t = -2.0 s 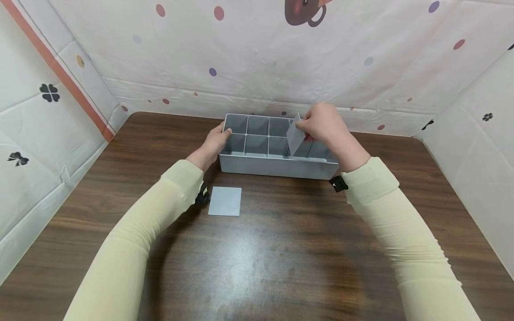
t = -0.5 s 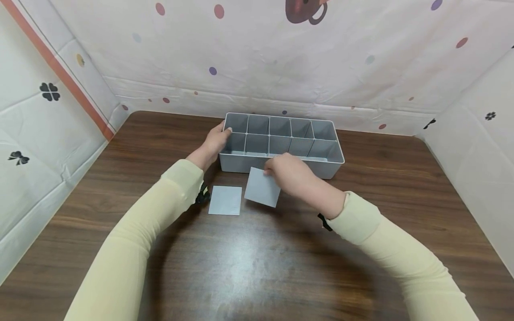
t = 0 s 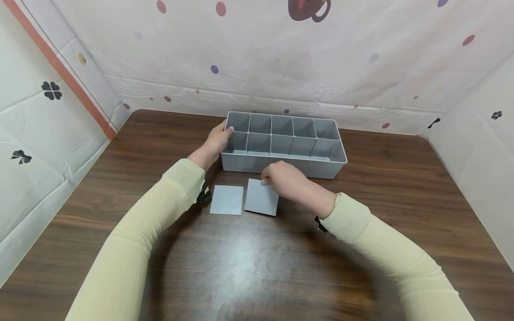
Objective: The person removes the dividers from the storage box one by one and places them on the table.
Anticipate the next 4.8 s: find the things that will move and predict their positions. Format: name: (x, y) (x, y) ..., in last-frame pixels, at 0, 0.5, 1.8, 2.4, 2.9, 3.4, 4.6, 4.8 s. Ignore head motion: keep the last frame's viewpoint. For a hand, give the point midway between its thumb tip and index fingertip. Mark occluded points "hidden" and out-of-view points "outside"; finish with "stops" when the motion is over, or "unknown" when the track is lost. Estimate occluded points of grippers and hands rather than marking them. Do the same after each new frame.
gray square plastic divider: (262, 197) (261, 199) (256, 203) (255, 201) (255, 203) stops
right hand: (264, 184) (263, 185) (260, 191) (258, 189) (257, 189) (255, 187) (272, 141) (270, 146)

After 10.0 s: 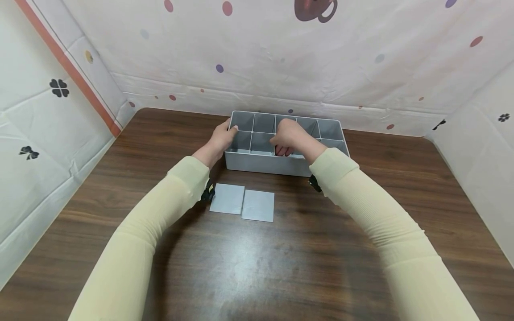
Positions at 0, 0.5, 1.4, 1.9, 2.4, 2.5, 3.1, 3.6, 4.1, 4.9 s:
gray square plastic divider: (275, 144) (275, 140) (277, 136) (278, 135) (276, 132) (273, 133) (282, 164) (291, 201) (292, 213) (288, 207)
right hand: (278, 146) (279, 140) (280, 133) (282, 129) (286, 124) (286, 126) (290, 150) (296, 188) (294, 201) (290, 195)

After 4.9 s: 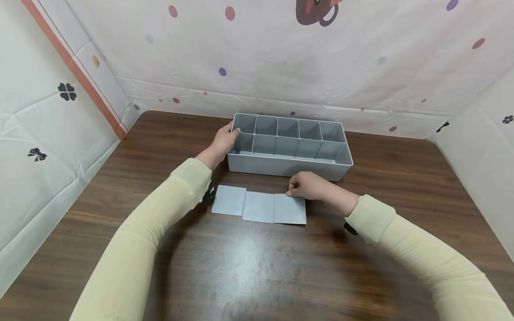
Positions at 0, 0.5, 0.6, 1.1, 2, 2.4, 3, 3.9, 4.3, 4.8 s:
right hand: (292, 196) (291, 195) (291, 195) (291, 194) (285, 167) (267, 137) (253, 144) stops

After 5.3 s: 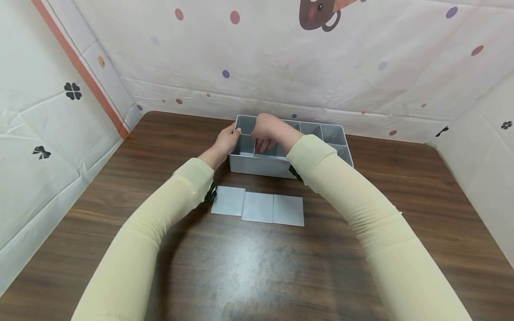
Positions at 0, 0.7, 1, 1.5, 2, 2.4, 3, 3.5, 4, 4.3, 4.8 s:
gray square plastic divider: (255, 142) (255, 140) (254, 139) (252, 135) (255, 130) (263, 131) (291, 155) (307, 180) (320, 205) (325, 212) (322, 213)
right hand: (256, 140) (257, 135) (256, 133) (255, 123) (264, 121) (272, 122) (299, 144) (310, 167) (315, 192) (319, 198) (321, 201)

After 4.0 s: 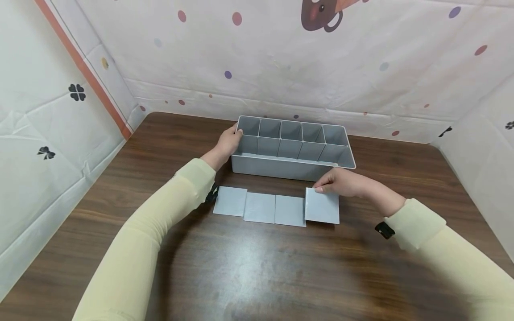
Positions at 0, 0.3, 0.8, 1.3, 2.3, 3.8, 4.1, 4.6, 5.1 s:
gray square plastic divider: (322, 205) (327, 212) (324, 214) stops
right hand: (317, 192) (321, 199) (323, 202) (320, 204) (321, 206) (336, 137) (334, 127) (328, 138) (328, 137)

